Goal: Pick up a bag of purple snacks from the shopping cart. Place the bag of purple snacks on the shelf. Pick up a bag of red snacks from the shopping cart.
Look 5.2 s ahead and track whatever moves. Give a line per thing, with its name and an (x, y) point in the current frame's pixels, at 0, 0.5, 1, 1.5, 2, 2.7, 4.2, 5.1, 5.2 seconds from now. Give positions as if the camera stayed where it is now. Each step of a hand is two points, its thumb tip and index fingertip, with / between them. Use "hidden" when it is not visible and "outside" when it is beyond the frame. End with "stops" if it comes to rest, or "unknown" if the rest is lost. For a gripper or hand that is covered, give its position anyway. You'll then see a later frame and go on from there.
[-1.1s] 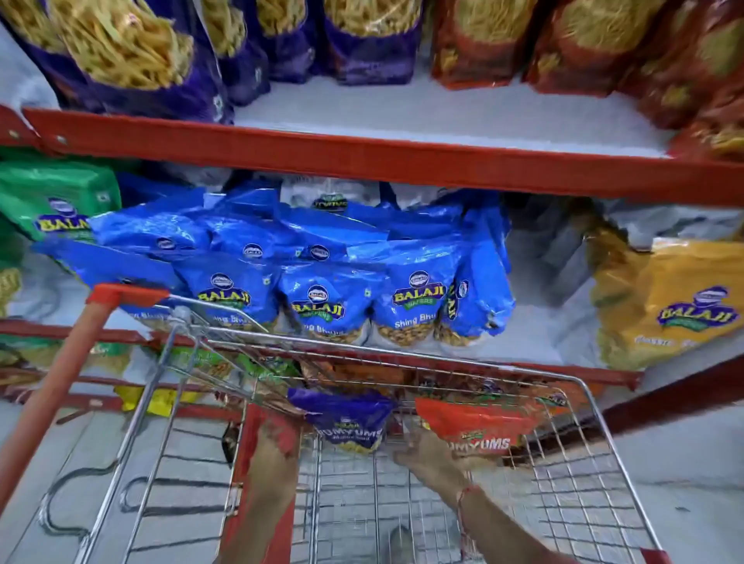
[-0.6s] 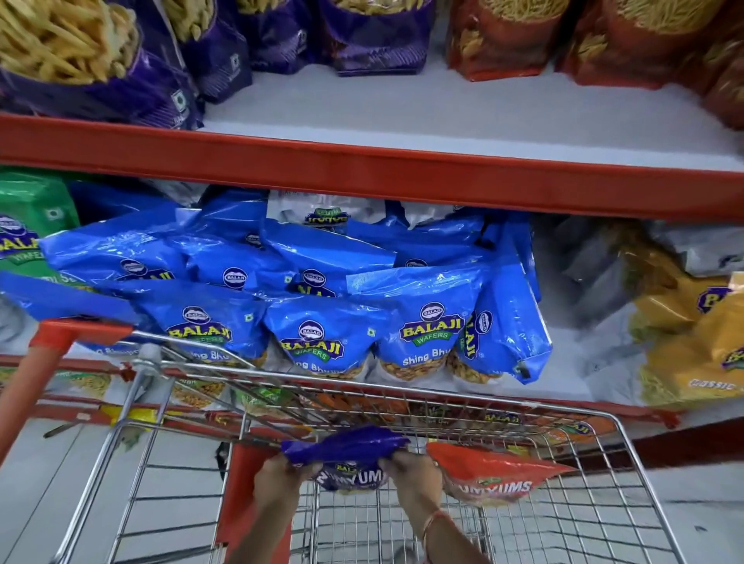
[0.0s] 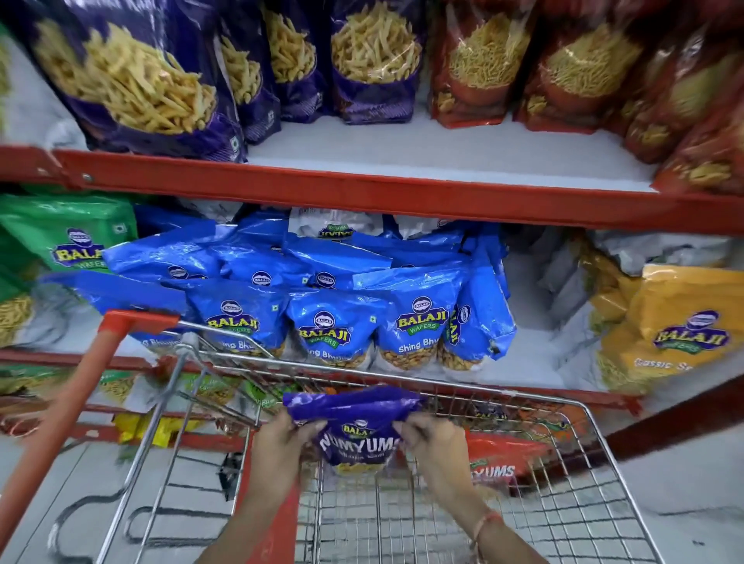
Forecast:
purple Numyums snack bag: (355, 430) (369, 311) outside outside (406, 5) (399, 4) outside stops
red Numyums snack bag: (500, 462) hidden hidden hidden hidden hidden (488, 461) (724, 158) outside
left hand: (317, 428)/(322, 412) (301, 256)/(302, 247) outside outside outside/(352, 82) (302, 26)/(333, 122) (438, 452)/(437, 456) (591, 105)/(607, 112) outside
right hand: (394, 427)/(402, 449) (432, 266)/(457, 291) outside outside (492, 33)/(451, 61) (487, 48)/(443, 93) (520, 465)/(520, 464) outside outside

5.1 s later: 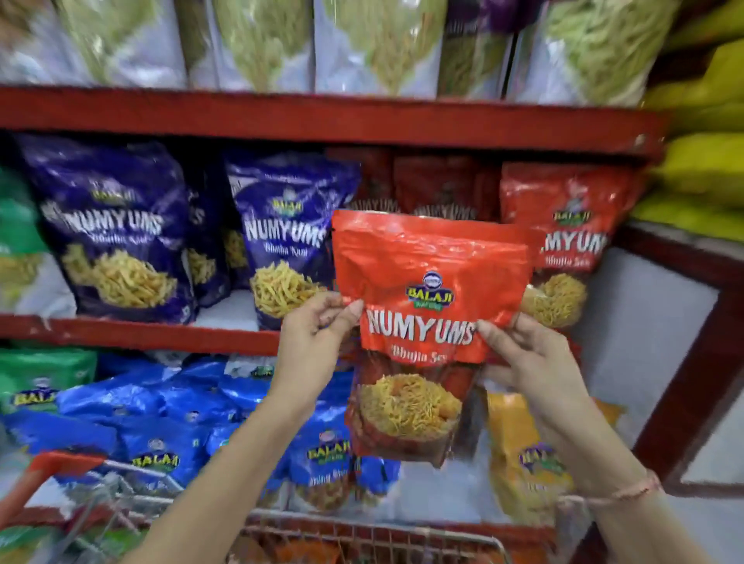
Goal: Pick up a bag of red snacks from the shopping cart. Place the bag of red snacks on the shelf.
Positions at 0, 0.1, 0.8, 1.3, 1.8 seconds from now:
red Numyums snack bag: (421, 335) (425, 285) (418, 242) (418, 243) (430, 252)
left hand: (360, 306)/(360, 312) (366, 257)/(368, 262) (379, 218)/(382, 217) (372, 248)/(380, 270) (387, 271)/(389, 282)
right hand: (478, 329)/(472, 319) (484, 278)/(480, 271) (447, 226)/(449, 226) (465, 256)/(438, 277) (466, 278)/(455, 299)

